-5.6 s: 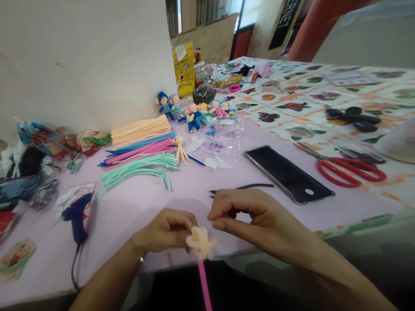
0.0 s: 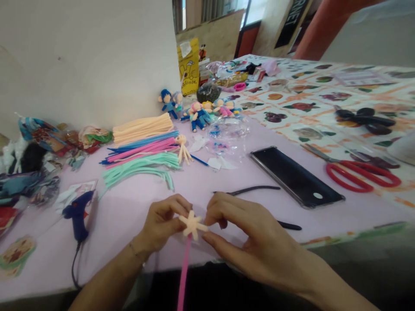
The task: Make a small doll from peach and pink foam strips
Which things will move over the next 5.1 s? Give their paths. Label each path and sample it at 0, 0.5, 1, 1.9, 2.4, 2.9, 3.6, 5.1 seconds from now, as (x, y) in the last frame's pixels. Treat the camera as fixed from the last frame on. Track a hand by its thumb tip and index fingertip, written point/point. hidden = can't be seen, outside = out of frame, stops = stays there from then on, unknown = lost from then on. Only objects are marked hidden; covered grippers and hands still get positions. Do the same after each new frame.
peach pipe-cleaner doll frame with looped head: (192, 225) (194, 207) (189, 206) (187, 200) (192, 197) (188, 202) (188, 200) (188, 198)
pink pipe-cleaner strip: (184, 273) (187, 259) (161, 252) (185, 247) (192, 254) (221, 254) (222, 242) (212, 255)
left hand: (188, 222)/(189, 223) (184, 210)/(185, 208) (188, 207)/(185, 210) (192, 209)/(184, 204) (189, 206)/(184, 204) (193, 209)/(179, 202) (193, 207)/(187, 203) (191, 205)/(192, 212)
right hand: (205, 226)/(208, 230) (195, 208)/(202, 218) (193, 212)/(196, 218) (193, 206)/(195, 213) (195, 197)/(202, 210) (193, 204)/(195, 212) (192, 205)/(195, 214) (189, 203)/(192, 207)

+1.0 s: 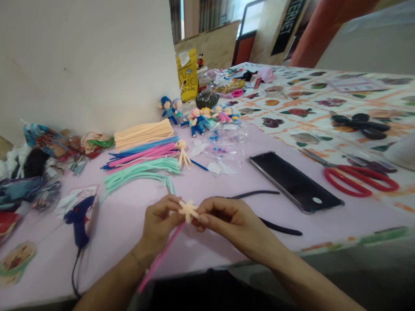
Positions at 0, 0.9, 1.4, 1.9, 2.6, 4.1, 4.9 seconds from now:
peach pipe-cleaner doll frame with looped head: (189, 211) (186, 205) (192, 201) (187, 207) (188, 205) (187, 203) (185, 203)
pink pipe-cleaner strip: (161, 257) (185, 252) (191, 259) (221, 259) (222, 247) (211, 260) (185, 260)
left hand: (188, 212)/(184, 215) (191, 214)/(184, 209) (188, 210)/(184, 209) (193, 214)/(179, 207) (193, 211)/(187, 208) (190, 209)/(192, 217) (192, 213)/(188, 218)
right hand: (192, 216)/(195, 222) (193, 211)/(194, 218) (194, 202)/(201, 215) (193, 209)/(195, 217) (191, 210)/(195, 219) (189, 207)/(192, 212) (197, 211)/(187, 217)

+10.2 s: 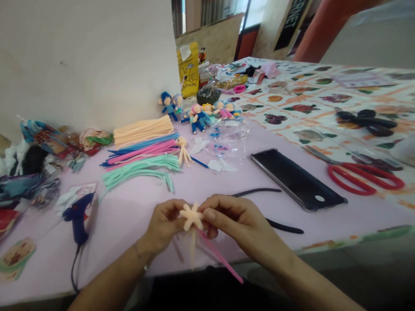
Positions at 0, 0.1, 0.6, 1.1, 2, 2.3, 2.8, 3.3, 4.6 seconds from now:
peach pipe-cleaner doll frame with looped head: (192, 218) (192, 219) (191, 221) (196, 226) (207, 264) (207, 264) (187, 210) (191, 217) (188, 212)
pink pipe-cleaner strip: (220, 257) (220, 266) (218, 274) (207, 277) (205, 293) (207, 294) (199, 224) (201, 225) hidden
left hand: (193, 221)/(188, 215) (193, 220)/(189, 216) (194, 221)/(189, 216) (196, 228)/(193, 223) (205, 258)/(200, 251) (203, 257)/(199, 255) (190, 215)/(179, 212) (199, 230)/(195, 214) (193, 217)/(187, 216)
right hand: (200, 210)/(199, 216) (196, 217)/(200, 226) (195, 218)/(204, 231) (201, 215)/(204, 224) (206, 241)/(204, 249) (205, 241)/(206, 252) (196, 223)/(200, 222) (202, 212)/(201, 221) (192, 214)/(201, 234)

